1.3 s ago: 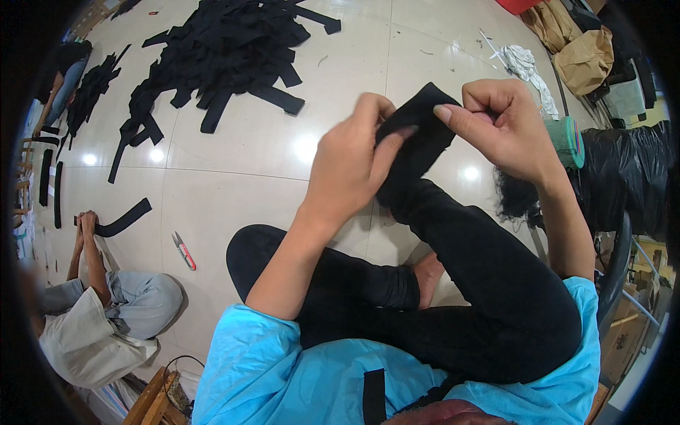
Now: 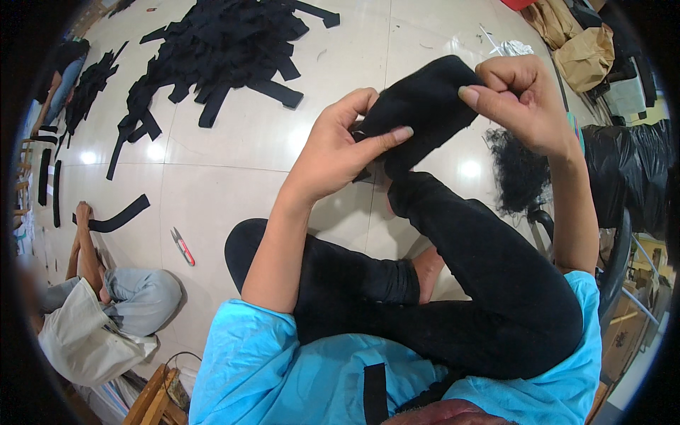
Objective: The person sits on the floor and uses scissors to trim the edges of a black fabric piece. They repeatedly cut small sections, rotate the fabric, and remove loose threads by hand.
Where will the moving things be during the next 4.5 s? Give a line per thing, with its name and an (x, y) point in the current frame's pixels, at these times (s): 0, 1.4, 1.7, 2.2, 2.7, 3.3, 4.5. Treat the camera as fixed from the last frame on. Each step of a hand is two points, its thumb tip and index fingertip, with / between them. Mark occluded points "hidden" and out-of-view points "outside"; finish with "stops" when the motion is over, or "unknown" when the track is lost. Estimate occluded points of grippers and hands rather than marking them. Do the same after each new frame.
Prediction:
black fabric piece: (420, 108) (416, 112) (407, 118) (405, 123) (379, 117) (347, 112) (300, 107)
left hand: (408, 137)/(388, 132) (364, 156)/(357, 127) (375, 150)/(366, 125) (364, 143)/(350, 132) (325, 126)/(318, 112) (284, 121)/(278, 110) (238, 69)/(246, 50)
right hand: (463, 97)/(516, 111) (540, 76)/(525, 68) (550, 73)/(551, 83) (571, 98)/(580, 112) (602, 121)/(605, 131) (615, 139)/(618, 150) (533, 118)/(533, 112)

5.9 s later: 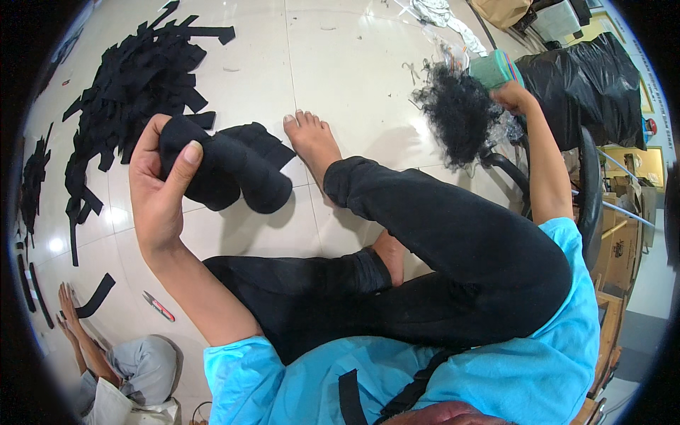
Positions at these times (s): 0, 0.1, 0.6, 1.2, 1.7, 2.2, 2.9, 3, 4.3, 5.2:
black fabric piece: (221, 165) (216, 169) (262, 179) (305, 169) (271, 88) (254, 142) (251, 173) (252, 173) (292, 165) (279, 168)
left hand: (198, 145)/(189, 132) (199, 148)/(188, 133) (284, 179)/(273, 159) (284, 153)/(265, 130) (216, 120)/(213, 104) (215, 197)/(181, 145) (176, 225)/(165, 217) (175, 224)/(165, 218) (308, 164)/(311, 142) (273, 124)/(279, 138)
right hand: (488, 87)/(495, 95) (483, 82)/(489, 96) (372, 94)/(350, 60) (289, 127)/(307, 130) (339, 65)/(351, 56) (382, 127)/(377, 100) (390, 97)/(406, 98) (387, 92)/(403, 96) (293, 131)/(316, 134) (305, 142)/(307, 138)

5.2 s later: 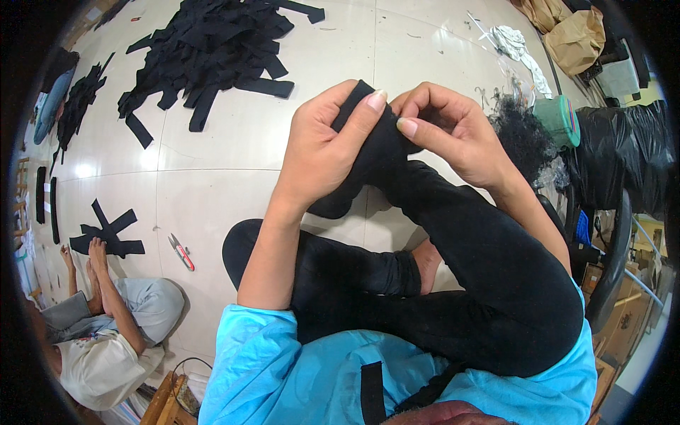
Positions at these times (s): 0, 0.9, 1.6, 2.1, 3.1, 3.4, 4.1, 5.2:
black fabric piece: (372, 143) (382, 139) (385, 135) (386, 135) (377, 146) (375, 150) (370, 147) (363, 171)
left hand: (380, 102)/(376, 118) (378, 96)/(375, 105) (386, 98)/(385, 111) (386, 101)/(386, 111) (398, 105)/(397, 119) (405, 121)/(397, 124) (404, 126)/(397, 129) (398, 141)/(388, 145)
right hand: (404, 127)/(402, 125) (406, 116)/(396, 119) (413, 112)/(405, 119) (411, 114)/(404, 121) (425, 93)/(407, 98) (433, 87)/(418, 96) (529, 59)/(520, 62) (539, 57)/(536, 72)

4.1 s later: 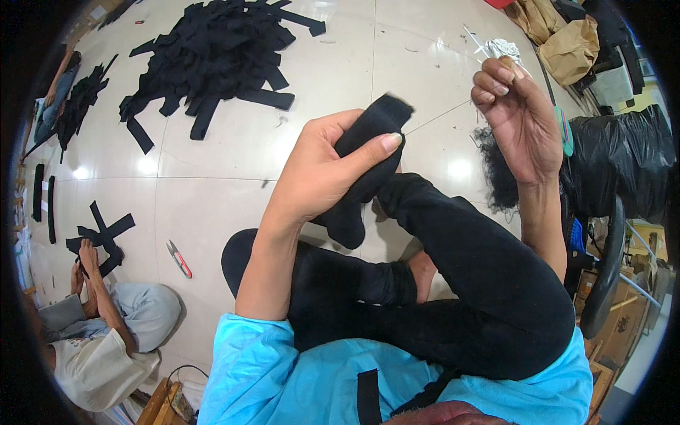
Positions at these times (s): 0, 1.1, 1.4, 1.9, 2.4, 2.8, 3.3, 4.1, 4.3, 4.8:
black fabric piece: (370, 159) (363, 182) (362, 176) (377, 175) (371, 179) (364, 176) (361, 176) (360, 176) (358, 176) (375, 190)
left hand: (402, 140)/(395, 142) (396, 155)/(386, 157) (377, 122)/(379, 134) (396, 123)/(402, 127) (373, 110)/(371, 112) (372, 103)/(372, 108) (366, 98)/(375, 112) (362, 99)/(373, 102) (361, 98)/(372, 103) (406, 166)/(399, 147)
right hand: (521, 74)/(512, 78) (531, 71)/(528, 85) (468, 102)/(459, 95) (447, 106)/(454, 100) (401, 164)/(405, 163) (396, 164)/(391, 157) (399, 162)/(393, 162) (410, 136)/(401, 139) (437, 109)/(418, 115) (460, 88)/(446, 94)

